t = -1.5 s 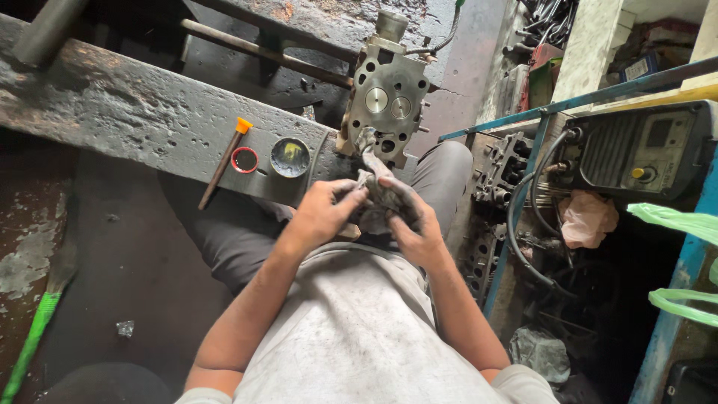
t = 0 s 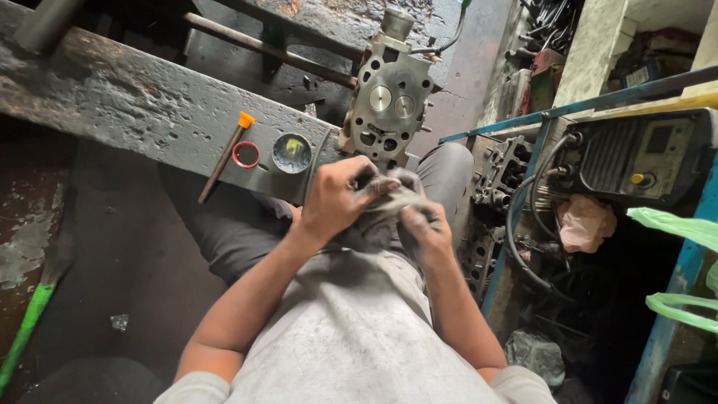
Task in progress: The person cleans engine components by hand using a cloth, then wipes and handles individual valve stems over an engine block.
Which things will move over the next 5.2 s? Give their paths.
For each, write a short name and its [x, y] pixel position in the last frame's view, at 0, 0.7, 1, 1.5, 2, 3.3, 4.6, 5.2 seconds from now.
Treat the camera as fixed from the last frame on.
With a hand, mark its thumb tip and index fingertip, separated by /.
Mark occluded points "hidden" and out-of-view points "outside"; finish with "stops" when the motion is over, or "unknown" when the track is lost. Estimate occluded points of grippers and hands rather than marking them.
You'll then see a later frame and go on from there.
dirty grey cloth rag: [385, 213] [380, 176] [378, 174] [370, 176] [373, 174] [383, 191] [364, 206] [377, 181]
left hand: [392, 184]/[377, 177] [370, 200]/[364, 188] [367, 195]/[364, 181] [366, 192]/[359, 183] [369, 196]/[362, 185] [376, 186]/[375, 169] [365, 184]/[354, 190] [357, 197]/[360, 182]
right hand: [407, 211]/[393, 198] [385, 133]/[402, 110] [382, 133]/[401, 117] [375, 133]/[403, 115] [380, 132]/[405, 114] [401, 185]/[389, 170] [379, 206]/[373, 194] [390, 139]/[389, 113]

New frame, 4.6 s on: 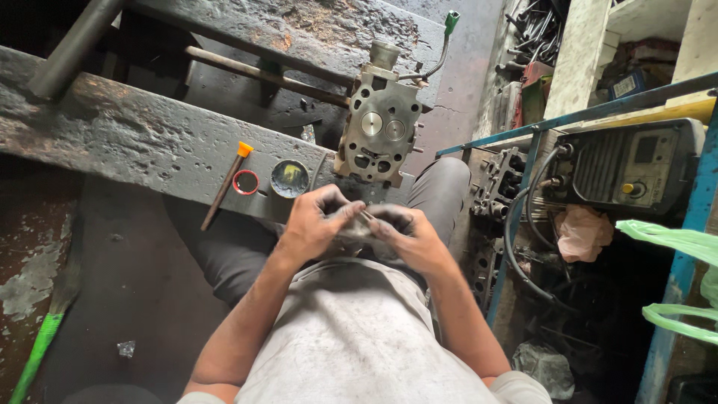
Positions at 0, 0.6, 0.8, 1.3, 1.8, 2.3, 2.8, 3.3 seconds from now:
dirty grey cloth rag: [361, 229] [373, 204] [366, 193] [364, 196] [359, 200] [356, 204] [367, 241] [369, 262]
left hand: [360, 209]/[351, 213] [354, 220]/[356, 206] [332, 220]/[332, 208] [321, 220]/[319, 211] [314, 225]/[308, 216] [302, 235]/[295, 230] [305, 241]/[292, 230] [219, 218]/[201, 215]
right hand: [376, 228]/[369, 217] [384, 163]/[381, 139] [386, 158]/[376, 134] [386, 161]/[376, 137] [383, 160]/[369, 136] [383, 154]/[369, 132] [398, 229]/[404, 226] [402, 270]/[400, 259]

